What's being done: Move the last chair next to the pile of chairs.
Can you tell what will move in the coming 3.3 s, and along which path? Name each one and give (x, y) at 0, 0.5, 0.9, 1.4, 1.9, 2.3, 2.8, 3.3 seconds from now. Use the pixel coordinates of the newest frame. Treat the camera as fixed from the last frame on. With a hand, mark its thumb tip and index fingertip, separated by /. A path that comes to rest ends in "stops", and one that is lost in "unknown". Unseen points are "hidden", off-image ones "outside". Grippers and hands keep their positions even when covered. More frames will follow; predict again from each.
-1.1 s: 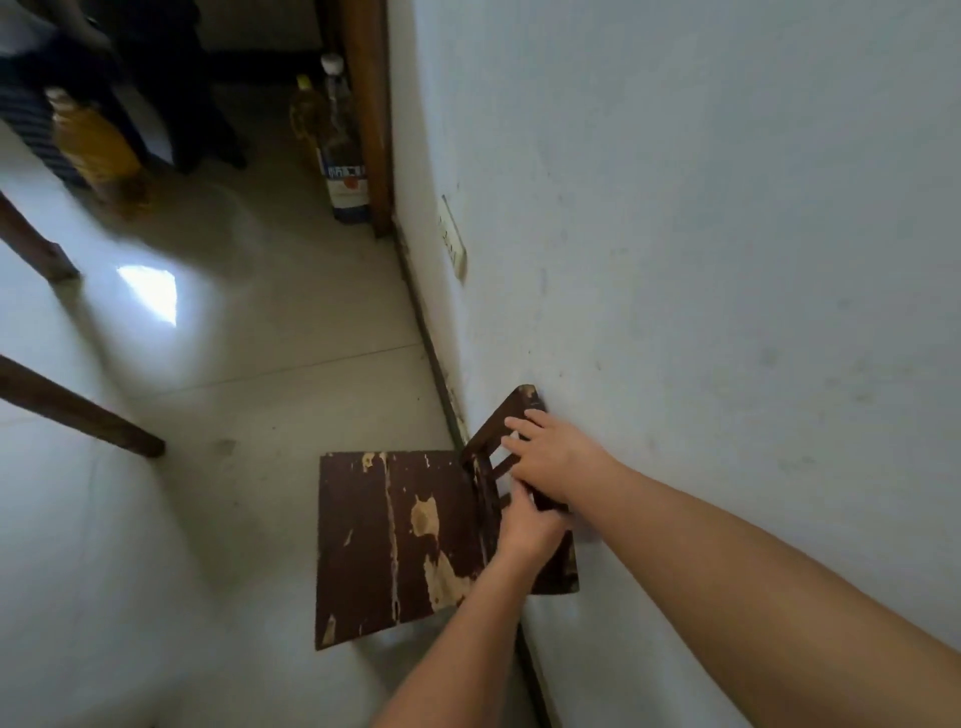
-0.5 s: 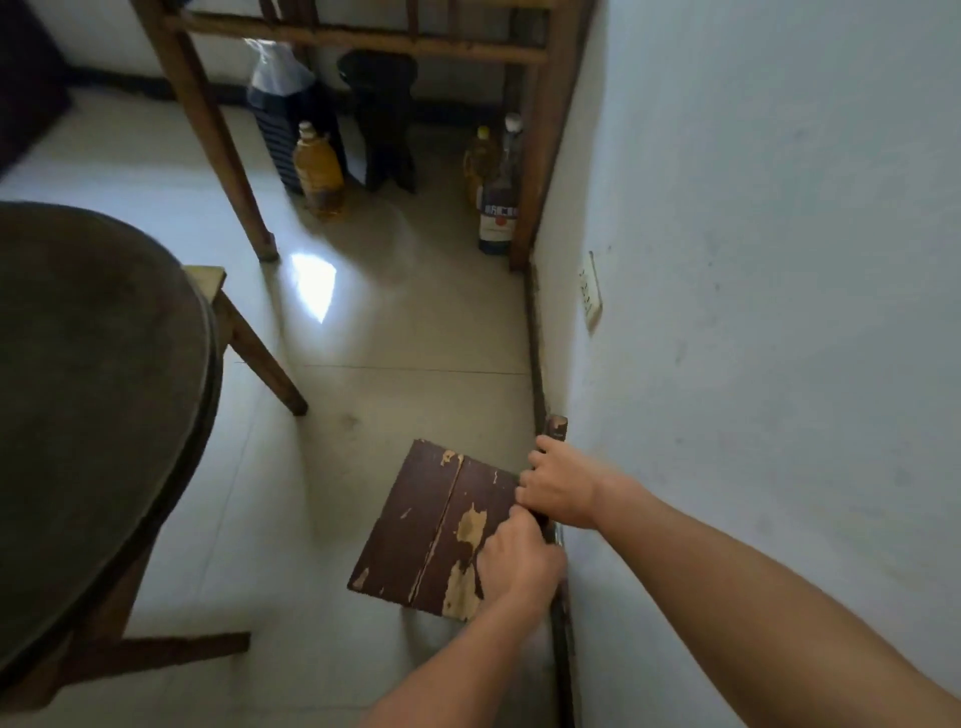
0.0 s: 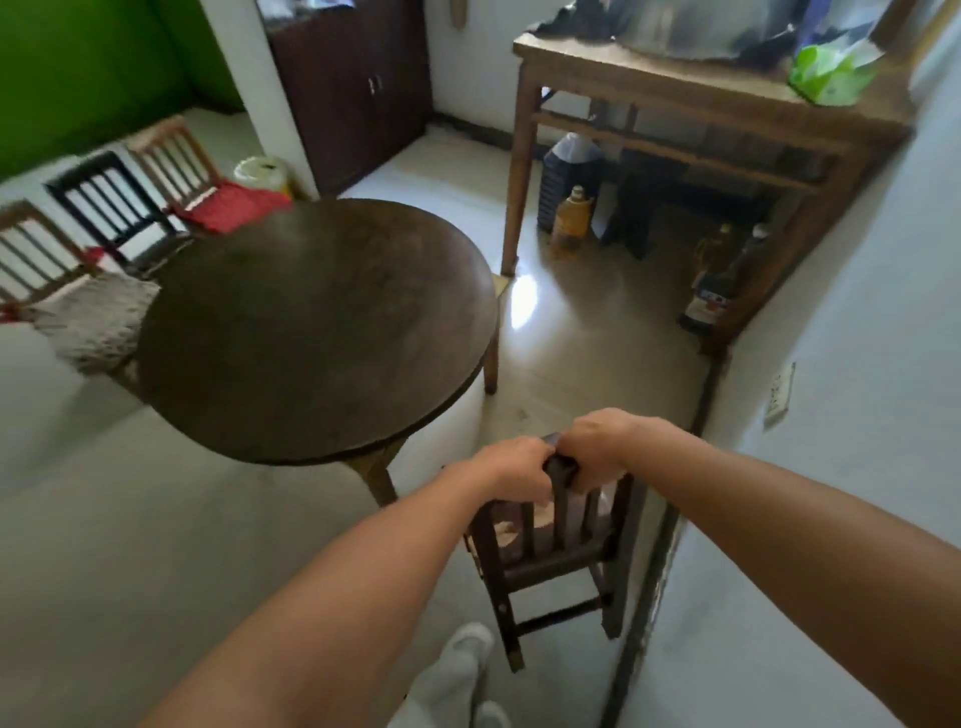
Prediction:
dark brown wooden chair with chipped paint: (548, 540) (235, 637) outside outside outside outside outside outside
left hand: (546, 496)/(557, 477) (190, 558)/(242, 519) outside outside outside outside outside outside
right hand: (571, 491)/(570, 478) (221, 571)/(242, 538) outside outside outside outside outside outside

